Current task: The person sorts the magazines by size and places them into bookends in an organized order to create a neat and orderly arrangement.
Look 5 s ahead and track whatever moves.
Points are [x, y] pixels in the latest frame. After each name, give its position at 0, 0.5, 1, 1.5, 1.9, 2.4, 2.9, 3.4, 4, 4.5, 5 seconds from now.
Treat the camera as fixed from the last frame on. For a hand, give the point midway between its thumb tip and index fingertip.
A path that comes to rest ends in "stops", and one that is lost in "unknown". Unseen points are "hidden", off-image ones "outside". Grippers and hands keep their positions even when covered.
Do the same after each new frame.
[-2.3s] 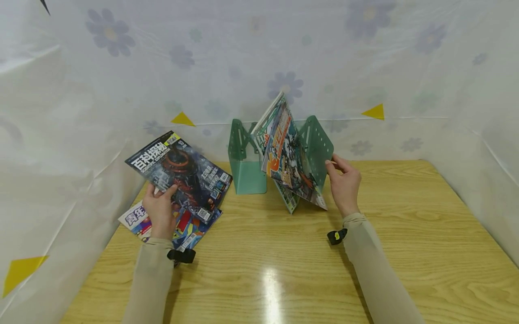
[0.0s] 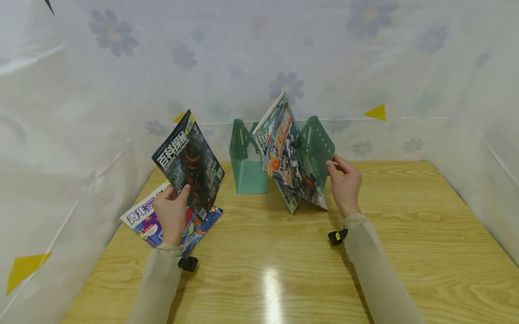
dark-covered magazine: [190, 164] [192, 165] [191, 168] [195, 171] [196, 175] [200, 182] [204, 189] [209, 192] [211, 191] [216, 188] [216, 184]
left hand: [189, 188] [191, 189] [189, 197] [195, 193] [197, 203] [200, 209] [204, 215] [206, 220] [208, 218] [212, 214] [213, 208]

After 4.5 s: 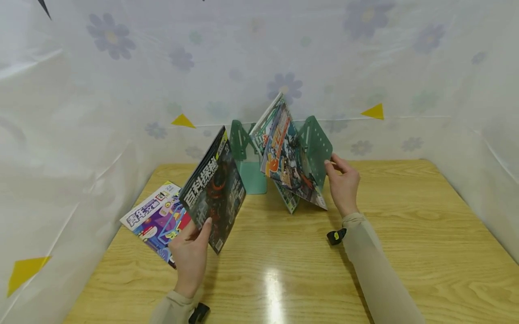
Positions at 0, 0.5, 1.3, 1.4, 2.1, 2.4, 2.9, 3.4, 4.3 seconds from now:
dark-covered magazine: [214, 190] [215, 185] [220, 181] [219, 180] [224, 175] [225, 173] [227, 169] [227, 167] [229, 164]
left hand: [211, 216] [212, 210] [217, 212] [218, 211] [222, 204] [224, 196] [226, 190] [227, 189] [227, 185]

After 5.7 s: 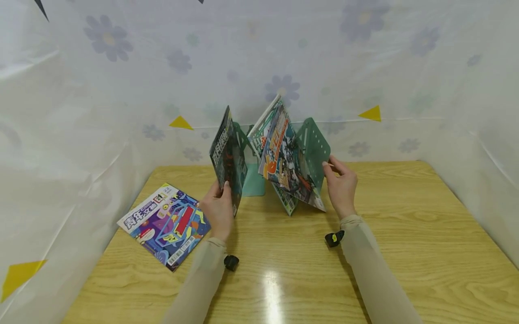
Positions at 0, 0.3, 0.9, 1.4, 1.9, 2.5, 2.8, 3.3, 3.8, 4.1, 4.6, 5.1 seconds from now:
left hand: [230, 179] [231, 177] [231, 173] [233, 173] [233, 173] [233, 172] [233, 174] [232, 178] [232, 180] [228, 181] [214, 182] [196, 191]

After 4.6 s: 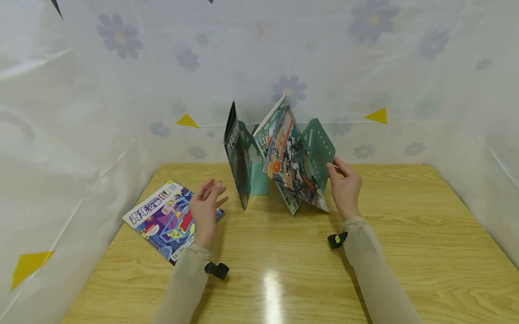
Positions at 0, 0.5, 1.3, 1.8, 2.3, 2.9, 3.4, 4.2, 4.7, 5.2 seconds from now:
left hand: [219, 180] [201, 189] [164, 203] [150, 214] [144, 216] [137, 218] [134, 219] [138, 222] [143, 222] [142, 219]

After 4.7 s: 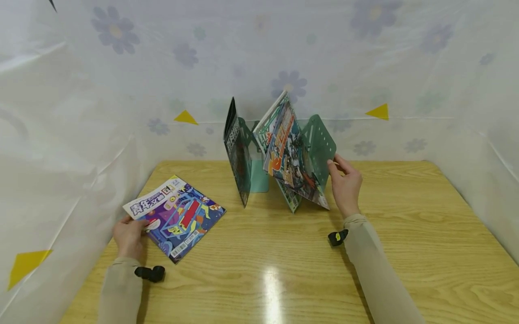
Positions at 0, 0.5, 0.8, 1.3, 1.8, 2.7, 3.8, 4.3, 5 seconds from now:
purple and white illustrated magazine: [174, 216] [174, 216] [175, 216] [175, 214] [176, 213] [177, 205] [179, 193] stops
left hand: [144, 219] [144, 217] [142, 214] [143, 210] [157, 213] [156, 199] [162, 190] [163, 190] [165, 197]

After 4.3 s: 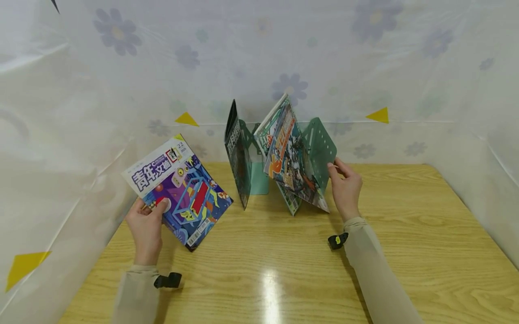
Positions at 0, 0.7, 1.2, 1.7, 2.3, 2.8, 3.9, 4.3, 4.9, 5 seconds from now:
purple and white illustrated magazine: [180, 192] [179, 191] [179, 192] [182, 194] [182, 198] [183, 201] [193, 212] [197, 212] [206, 208] [208, 206]
left hand: [164, 192] [166, 199] [167, 201] [170, 204] [173, 212] [174, 214] [181, 227] [185, 227] [195, 221] [198, 221]

